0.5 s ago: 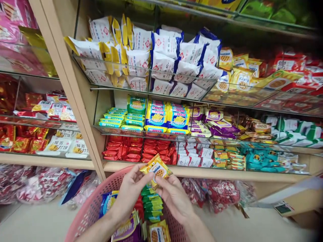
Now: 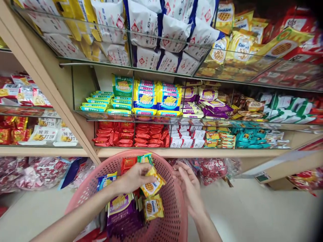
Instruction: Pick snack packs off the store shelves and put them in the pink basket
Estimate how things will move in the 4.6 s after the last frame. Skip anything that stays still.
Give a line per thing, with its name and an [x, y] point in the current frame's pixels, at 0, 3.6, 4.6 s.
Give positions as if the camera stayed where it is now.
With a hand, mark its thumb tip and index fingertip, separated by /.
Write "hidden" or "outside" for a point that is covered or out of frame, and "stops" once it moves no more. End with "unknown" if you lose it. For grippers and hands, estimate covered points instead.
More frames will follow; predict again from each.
yellow cookie packet: [152, 184] hidden [154, 204]
yellow cookie packet: hidden [165, 137] [150, 164]
right hand: [179, 168]/[177, 163] [181, 141]/[169, 123] [182, 169]/[195, 154]

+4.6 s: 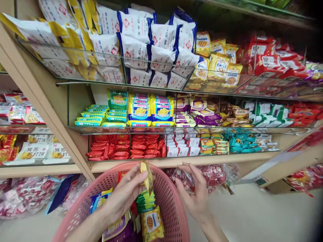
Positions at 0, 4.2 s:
yellow cookie packet: [147, 177] [144, 213]
left hand: [147, 173]/[150, 164] [106, 213]/[109, 195]
right hand: [179, 181]/[191, 165] [175, 166]/[172, 170]

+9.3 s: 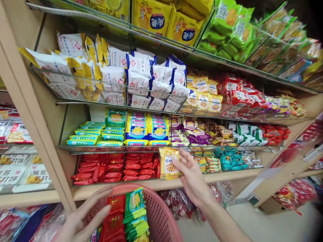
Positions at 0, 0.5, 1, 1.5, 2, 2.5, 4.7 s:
yellow cookie packet: [170, 163] [139, 201] [141, 212] [144, 215] [145, 218] [145, 232] hidden
left hand: [109, 207]/[111, 193] [142, 201]/[137, 186] [145, 202]/[146, 199] [146, 237]/[144, 195] [142, 234]/[144, 203] outside/[147, 217] unknown
right hand: [174, 159]/[178, 150] [145, 196]/[150, 183] [147, 205]/[145, 202] [148, 211]/[150, 211] [150, 217]/[151, 223] [153, 227]/[153, 232] [218, 76]/[215, 78]

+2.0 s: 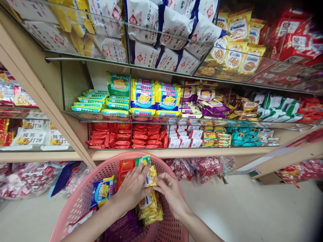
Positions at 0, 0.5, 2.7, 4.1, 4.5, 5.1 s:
yellow cookie packet: [150, 177] [151, 187] hidden hidden hidden [148, 197]
yellow cookie packet: [239, 29] [239, 29] hidden [251, 21] [271, 20] [171, 150]
left hand: [149, 187]/[151, 166] [149, 198]/[153, 176] unknown
right hand: [155, 176]/[157, 181] [158, 183]/[158, 187] outside/[263, 7] outside outside [184, 138]/[183, 138]

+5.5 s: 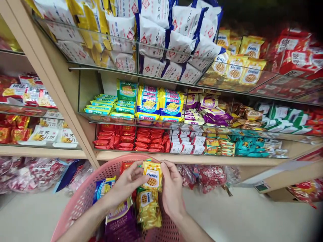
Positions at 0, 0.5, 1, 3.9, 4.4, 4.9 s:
yellow cookie packet: [152, 176] [150, 194] [150, 195] hidden hidden [147, 191]
yellow cookie packet: hidden hidden hidden [238, 28] [267, 57] [173, 175]
left hand: [151, 175]/[150, 163] [154, 188]/[156, 186] [150, 185]/[149, 183] unknown
right hand: [163, 164]/[161, 163] [158, 184]/[158, 186] [157, 187]/[160, 193] [265, 13]/[268, 9] [281, 47]/[285, 41] [183, 162]/[181, 165]

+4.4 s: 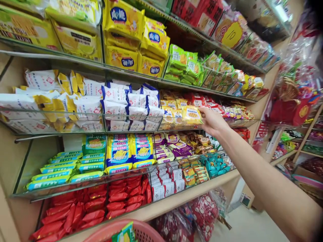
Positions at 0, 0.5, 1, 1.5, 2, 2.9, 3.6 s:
yellow cookie packet: [192, 115] outside outside outside outside outside outside
right hand: [196, 110]/[196, 108] [167, 218]/[167, 224] outside outside outside/[162, 241] outside outside/[165, 240]

